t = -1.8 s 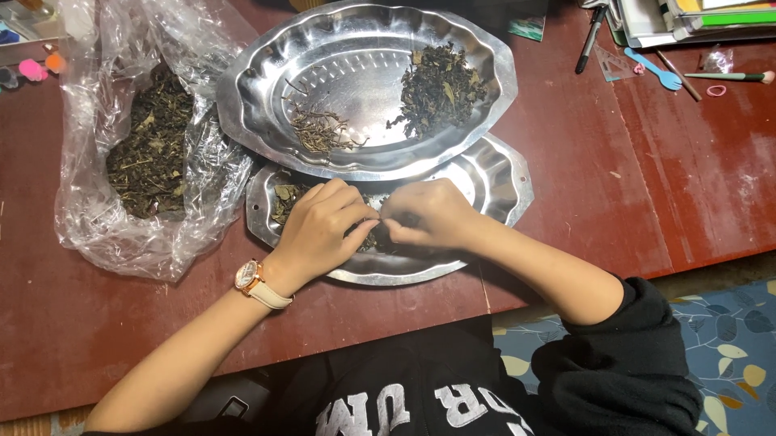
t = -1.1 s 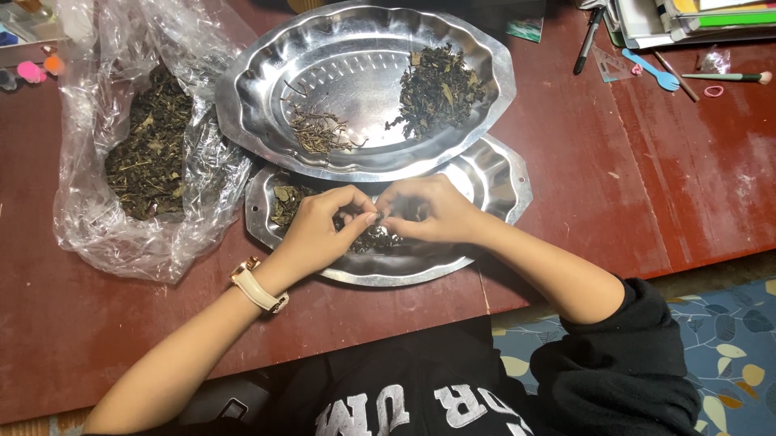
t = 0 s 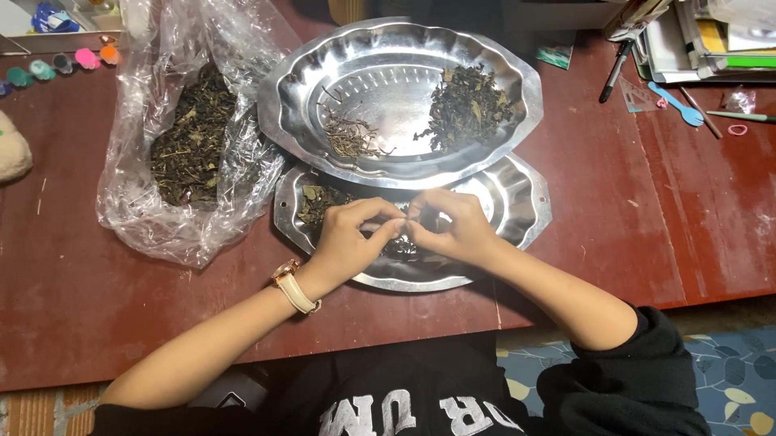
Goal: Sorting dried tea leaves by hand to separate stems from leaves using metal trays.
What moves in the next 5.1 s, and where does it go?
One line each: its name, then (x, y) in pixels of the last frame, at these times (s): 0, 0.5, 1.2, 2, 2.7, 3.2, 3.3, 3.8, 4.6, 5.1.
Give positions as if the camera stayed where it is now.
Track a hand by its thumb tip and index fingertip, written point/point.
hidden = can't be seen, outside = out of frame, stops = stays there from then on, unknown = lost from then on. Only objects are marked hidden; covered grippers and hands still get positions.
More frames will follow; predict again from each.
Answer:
dried tea leaf piece: (406, 217) (449, 174) (479, 117) hidden hidden hidden hidden hidden hidden hidden
left hand: (402, 221)/(406, 217) (355, 168)/(355, 160) (368, 178)/(371, 173) (377, 191)/(383, 188) (376, 193)/(383, 191) (378, 195)/(383, 194) stops
right hand: (401, 222)/(410, 217) (442, 173)/(452, 169) (481, 121)/(484, 117) (500, 101)/(481, 108) (491, 101)/(476, 98) (500, 104)/(493, 91) (502, 101)/(495, 88) (491, 105)/(481, 105) (499, 102)/(501, 101) (496, 92)/(489, 85)

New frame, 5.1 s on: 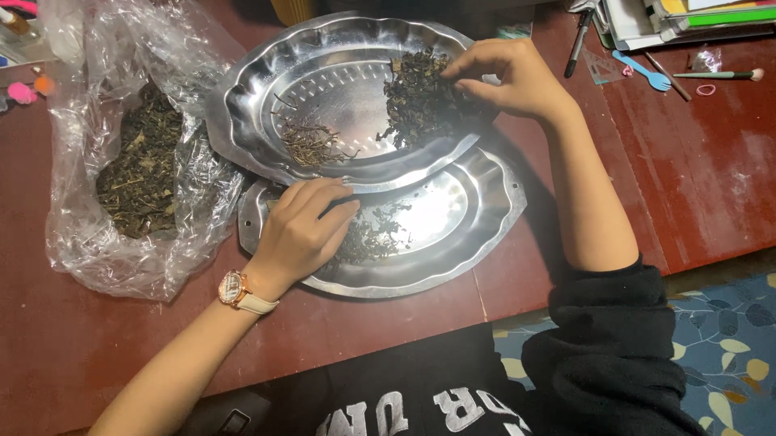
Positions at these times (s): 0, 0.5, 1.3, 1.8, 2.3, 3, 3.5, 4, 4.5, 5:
left hand: (346, 207)/(353, 207) (346, 208)/(353, 206) (347, 209)/(354, 207) (348, 208)/(353, 207) (347, 209)/(353, 207) (349, 209)/(354, 208) (348, 209)/(355, 209) (349, 213)/(358, 212) (370, 259)/(354, 253) (371, 250)/(357, 252)
right hand: (455, 84)/(446, 78) (452, 95)/(456, 89) (458, 64)/(476, 65) (453, 71)/(466, 72) (447, 101)/(448, 77) (440, 97)/(449, 89) (430, 92)/(422, 75) (419, 137)/(413, 131) (399, 253)/(396, 248) (398, 260)/(393, 249)

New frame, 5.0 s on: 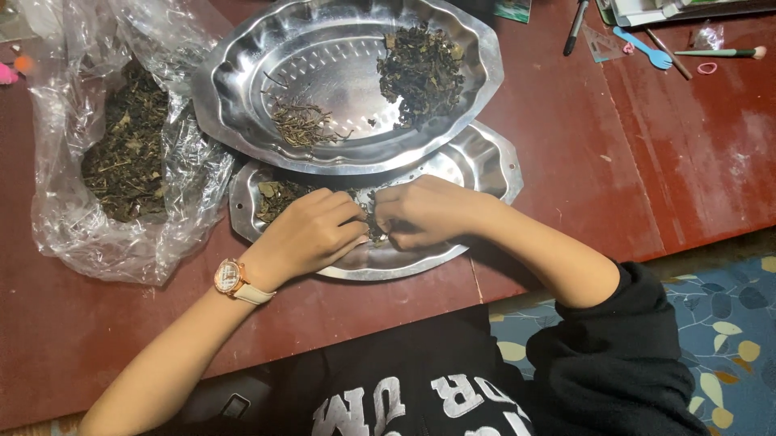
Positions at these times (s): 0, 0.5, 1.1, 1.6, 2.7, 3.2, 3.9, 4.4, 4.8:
pinch of dried tea leaves: hidden hidden hidden hidden hidden (371, 228) (374, 210) (427, 109) (442, 90)
left hand: (365, 232)/(351, 234) (380, 232)/(370, 233) (296, 147)/(295, 150) (293, 150)/(306, 143) (346, 195)/(356, 199) stops
right hand: (393, 242)/(388, 231) (376, 232)/(383, 230) (384, 232)/(379, 224) (377, 241)/(355, 238) (375, 220)/(369, 221) (375, 237)/(376, 226) (375, 207)/(376, 208) (428, 111)/(432, 108) (447, 88)/(445, 89)

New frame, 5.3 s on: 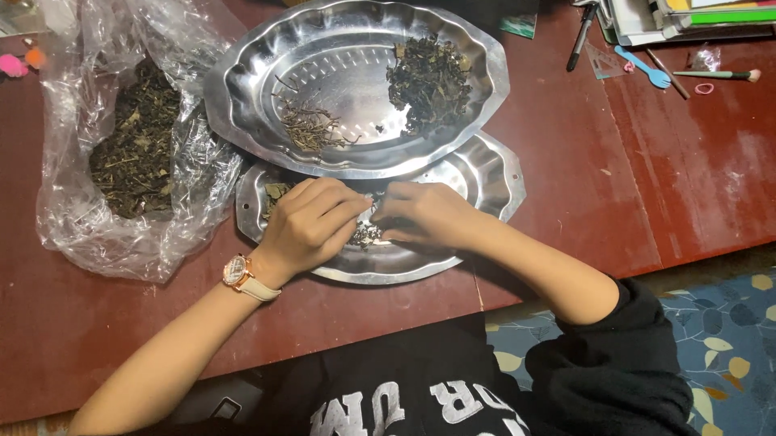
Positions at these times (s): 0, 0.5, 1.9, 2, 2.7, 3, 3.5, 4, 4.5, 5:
thin dried tea stem: hidden hidden hidden hidden (380, 220) (385, 222) (387, 228) (284, 126) hidden hidden
left hand: (358, 205)/(366, 209) (359, 204)/(367, 208) (366, 212)/(359, 217) (367, 213)/(359, 218) (373, 216)/(374, 218) (376, 220)/(380, 220) (379, 228)/(384, 230) (276, 131)/(278, 127) (295, 159)/(316, 152) (345, 202)/(364, 208)
right hand: (379, 236)/(385, 222) (386, 213)/(384, 207) (390, 220)/(397, 209) (391, 221)/(397, 211) (386, 223)/(387, 212) (388, 226)/(391, 205) (393, 230)/(396, 211) (392, 204)/(393, 195) (407, 219)/(397, 199) (410, 219)/(404, 193)

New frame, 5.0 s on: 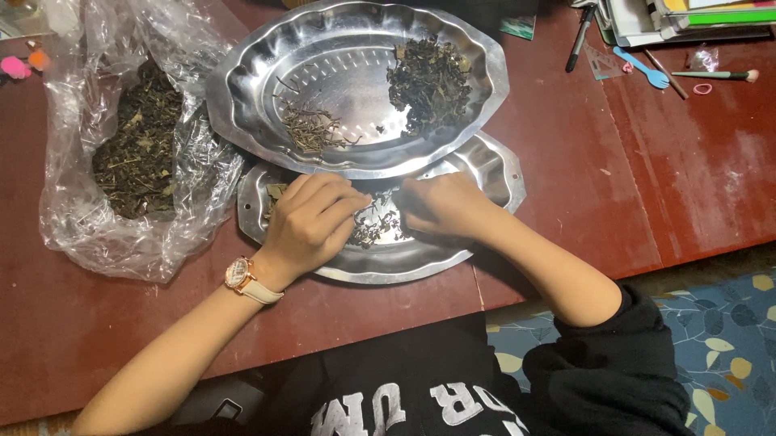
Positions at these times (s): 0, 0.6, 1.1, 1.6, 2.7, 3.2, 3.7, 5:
thin dried tea stem: hidden hidden hidden hidden hidden (387, 220) (383, 218) (368, 202)
left hand: (346, 202)/(365, 208) (382, 230)/(381, 229) (366, 206)/(366, 209) (369, 212)/(369, 212) (371, 210)/(370, 210) (381, 224)/(380, 224) (379, 218)/(377, 220) (364, 205)/(364, 204)
right hand: (410, 219)/(405, 194) (387, 229)/(394, 228) (401, 209)/(394, 201) (415, 202)/(391, 189) (400, 212)/(407, 195) (392, 221)/(392, 215) (386, 224)/(388, 224) (404, 219)/(374, 204)

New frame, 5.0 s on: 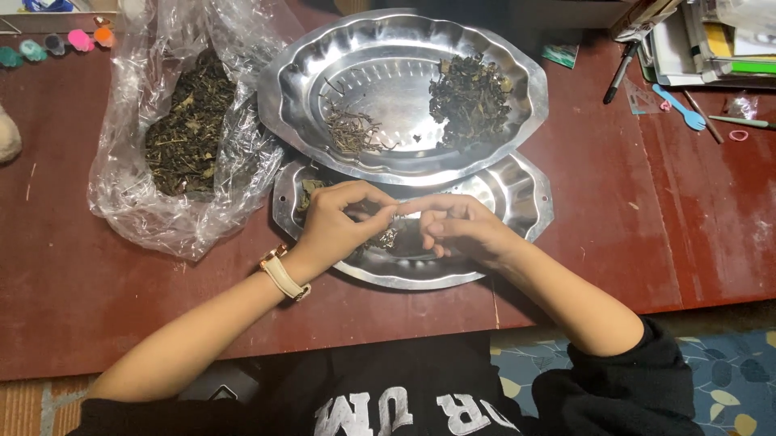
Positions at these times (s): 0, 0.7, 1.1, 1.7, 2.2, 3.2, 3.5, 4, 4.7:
thin dried tea stem: (398, 207) (365, 161) (326, 122) hidden hidden hidden hidden hidden hidden
left hand: (393, 209)/(394, 208) (365, 167)/(364, 163) (314, 131)/(322, 120) (366, 191)/(388, 195) (381, 211)/(400, 217) (409, 234)/(405, 233) (396, 216)/(392, 214) (390, 200)/(383, 199) (387, 198)/(382, 196)
right hand: (431, 227)/(402, 210) (410, 237)/(396, 200) (425, 209)/(417, 199) (437, 209)/(429, 208) (437, 206)/(426, 198) (419, 233)/(419, 228) (423, 220)/(422, 214) (421, 233)/(412, 220) (432, 231)/(414, 206)

